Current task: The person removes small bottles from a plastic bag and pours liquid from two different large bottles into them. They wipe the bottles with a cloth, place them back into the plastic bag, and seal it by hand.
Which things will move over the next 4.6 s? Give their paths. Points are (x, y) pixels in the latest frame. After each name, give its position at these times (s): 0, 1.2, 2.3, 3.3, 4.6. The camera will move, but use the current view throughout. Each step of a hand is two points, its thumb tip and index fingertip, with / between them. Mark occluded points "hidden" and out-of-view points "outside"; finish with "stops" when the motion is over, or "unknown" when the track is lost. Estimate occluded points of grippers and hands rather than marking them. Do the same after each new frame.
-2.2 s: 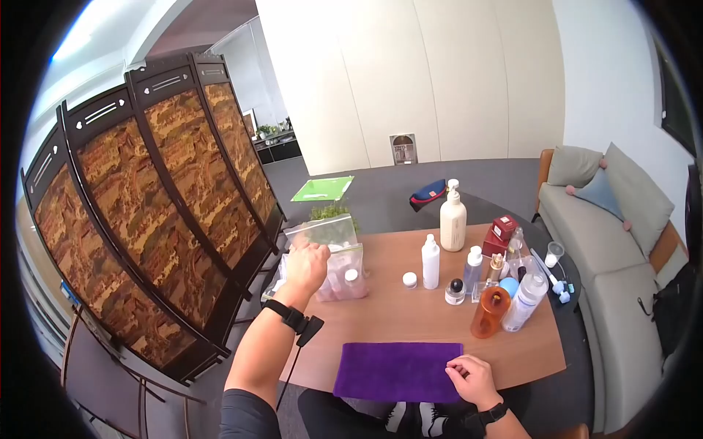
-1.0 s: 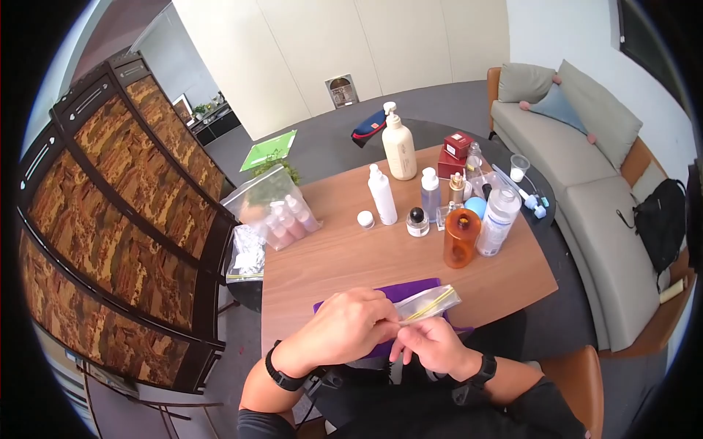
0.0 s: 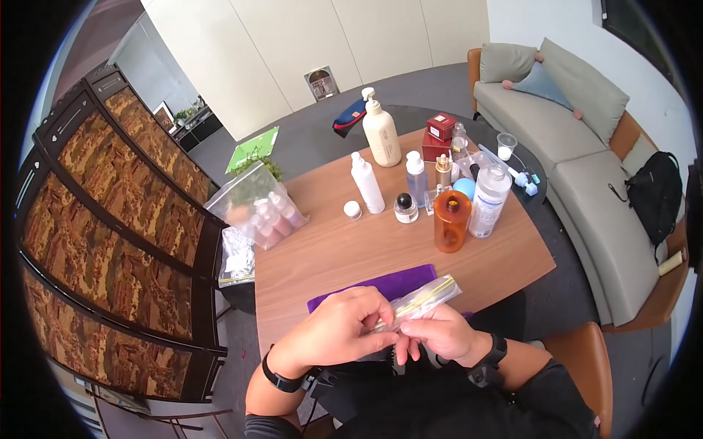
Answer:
clear zip bag with yellow-green seal: (413, 305) (395, 309) (401, 310) (391, 308) (408, 305)
pink jar with metallic lid: hidden (430, 304) hidden (354, 223) (406, 241)
left hand: (392, 340)/(387, 327) (370, 272)/(366, 263) (425, 314)/(427, 300) (334, 244)/(316, 210) (390, 318)/(415, 298)
right hand: (402, 324)/(385, 332) (387, 352)/(372, 354) (422, 322)/(429, 277) (417, 323)/(428, 289) (421, 322)/(427, 277)

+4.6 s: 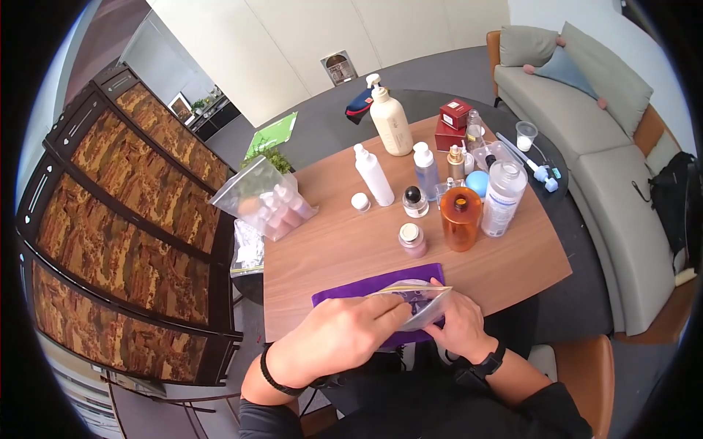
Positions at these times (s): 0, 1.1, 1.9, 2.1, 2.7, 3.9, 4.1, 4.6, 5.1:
left hand: (380, 327)/(409, 307) (380, 324)/(391, 311) (388, 247)/(382, 228) (340, 240)/(327, 225) (381, 322)/(389, 311) (366, 248)/(362, 236) (363, 248)/(355, 231) (394, 318)/(400, 311) (403, 316)/(409, 306)

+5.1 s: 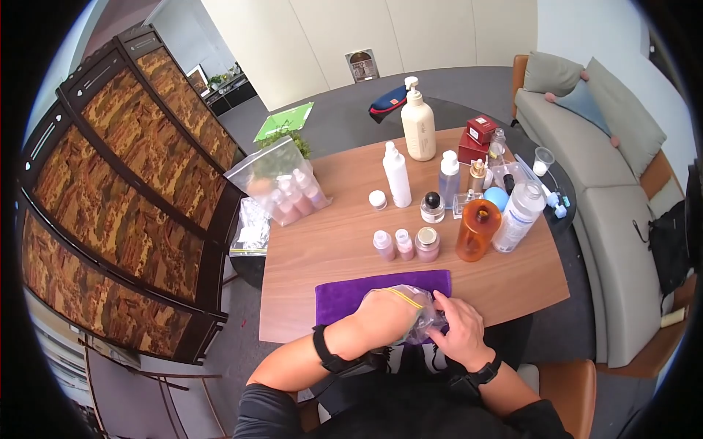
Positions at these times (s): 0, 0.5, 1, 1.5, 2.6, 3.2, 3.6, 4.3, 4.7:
clear zip bag with yellow-green seal: (413, 313) (398, 309) (400, 309) (396, 310) (237, 226) (247, 222) stops
plain clear zip bag: (278, 181) (278, 181) (278, 181) (278, 181) (278, 181) (278, 181) (283, 187) (300, 291) (400, 308)
tiny bottle with gold cap: hidden (349, 244) (369, 253) stops
small pink bottle with white pump: (297, 196) (297, 196) (297, 196) (297, 196) (297, 196) (297, 196) (296, 200) (315, 312) hidden
small pink spray bottle: (311, 189) (311, 189) (311, 189) (311, 189) (311, 189) (311, 189) (310, 192) (340, 309) hidden
small pink bottle with flat cap: (285, 205) (285, 205) (285, 205) (285, 205) (285, 205) (285, 205) (283, 206) (294, 314) hidden
left hand: (410, 318)/(416, 308) (356, 249)/(352, 233) (365, 254)/(358, 235) (356, 295)/(352, 292) (250, 250)/(248, 250) (243, 209)/(226, 200) (256, 172)/(252, 171) (258, 257)/(247, 259) (363, 305)/(357, 302)
right hand: (426, 328)/(436, 291) (424, 329)/(435, 296) (424, 330)/(436, 300) (434, 326)/(443, 299) (459, 302)/(460, 303) (457, 306)/(457, 308) (452, 309)/(454, 308) (453, 317)/(454, 317) (391, 361)/(391, 347)

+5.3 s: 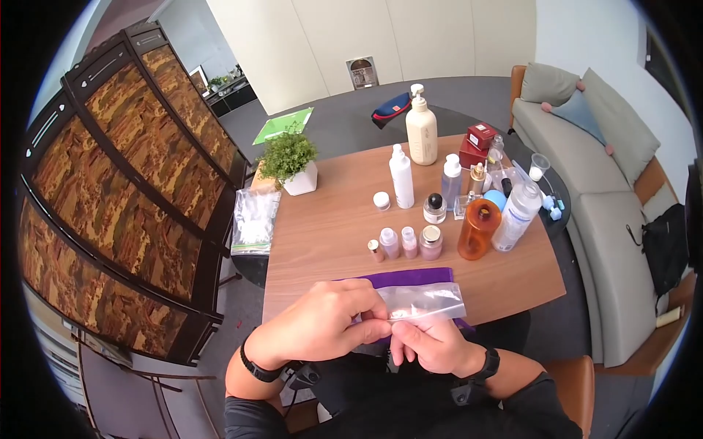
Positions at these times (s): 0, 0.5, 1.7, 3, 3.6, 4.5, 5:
plain clear zip bag: (415, 304) (417, 307) (411, 307) (395, 297) (391, 298) (410, 298) (403, 304)
small pink bottle with white pump: hidden hidden hidden hidden (300, 225) (356, 247) (356, 247)
small pink spray bottle: hidden hidden hidden hidden (427, 297) (427, 297) (380, 282)
left hand: (385, 331)/(378, 322) (387, 335)/(379, 324) (376, 288)/(371, 290) (394, 304)/(402, 289) (267, 215)/(269, 210) (378, 302)/(395, 285) (403, 314)/(406, 308)
right hand: (394, 324)/(381, 343) (400, 324)/(379, 336) (391, 335)/(378, 344) (418, 319)/(434, 277) (423, 317)/(426, 289) (420, 318)/(424, 284) (426, 316)/(422, 303)

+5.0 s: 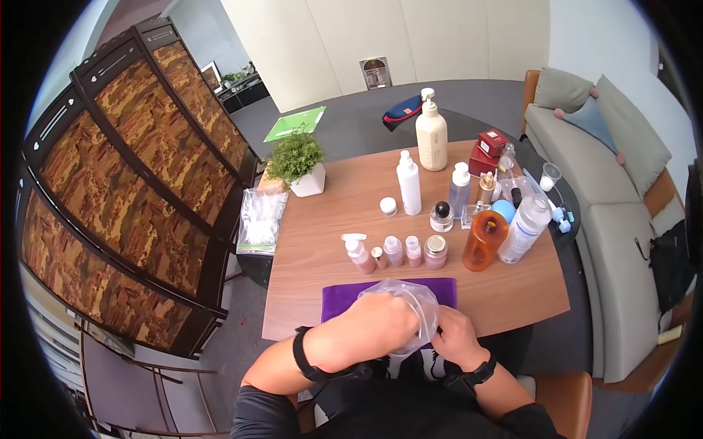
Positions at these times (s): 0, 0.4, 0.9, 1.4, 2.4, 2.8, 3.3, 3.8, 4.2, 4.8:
plain clear zip bag: (404, 313) (408, 312) (400, 307) (402, 309) (380, 316) (381, 321) (387, 310) (392, 305) (372, 316) (338, 318)
small pink spray bottle: (379, 291) (338, 274) (289, 252) (339, 261) (335, 257) stops
small pink bottle with flat cap: (386, 312) (386, 312) (386, 312) (386, 312) (364, 322) (352, 328) (312, 264) stops
left hand: (402, 325)/(406, 319) (401, 325)/(406, 309) (278, 254)/(269, 233) (336, 258)/(324, 234) (384, 321)/(384, 311) (353, 345)/(359, 316) (310, 267)/(303, 250) (306, 264)/(288, 245) (322, 292)/(315, 293) (251, 315)/(255, 317)
right hand: (426, 327)/(423, 313) (424, 327)/(422, 303) (421, 328)/(422, 309) (423, 327)/(422, 307) (421, 332)/(418, 307) (424, 331)/(420, 306) (428, 328)/(429, 305) (430, 327)/(432, 306) (433, 331)/(435, 315) (415, 354)/(408, 331)

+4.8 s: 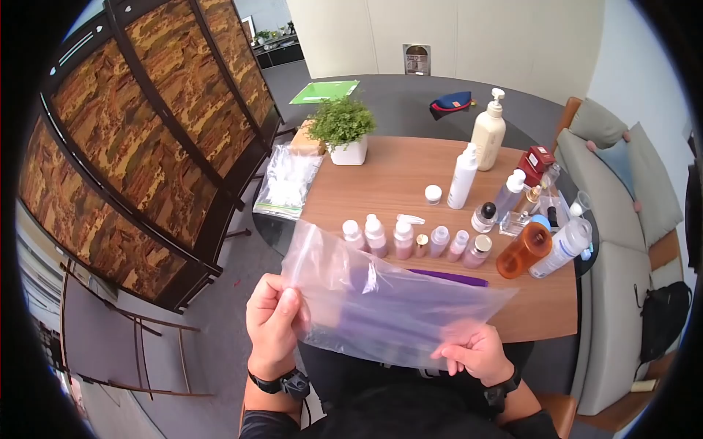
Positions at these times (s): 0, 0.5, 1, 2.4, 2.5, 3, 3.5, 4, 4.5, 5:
plain clear zip bag: (384, 305) (230, 177) (284, 165) (295, 170) stops
large amber bottle: (524, 251) (524, 251) (524, 251) (524, 251) (524, 251) (524, 251) (524, 251) (525, 257) (438, 284) (440, 286)
left hand: (286, 291)/(288, 293) (235, 225)/(235, 225) (285, 191)/(288, 193) (293, 204)/(289, 206) (294, 208)/(288, 207) (395, 311)/(389, 306) (396, 309)/(389, 305) (397, 309)/(390, 305) (396, 308)/(390, 306) (357, 238)/(338, 210)
right hand: (444, 351)/(440, 326) (492, 312)/(494, 309) (490, 311)/(489, 313) (487, 310)/(488, 311) (487, 310)/(488, 311) (488, 312)/(489, 312) (511, 261)/(552, 227) (517, 262)/(548, 238) (419, 307)/(445, 260) (431, 337)/(464, 298)

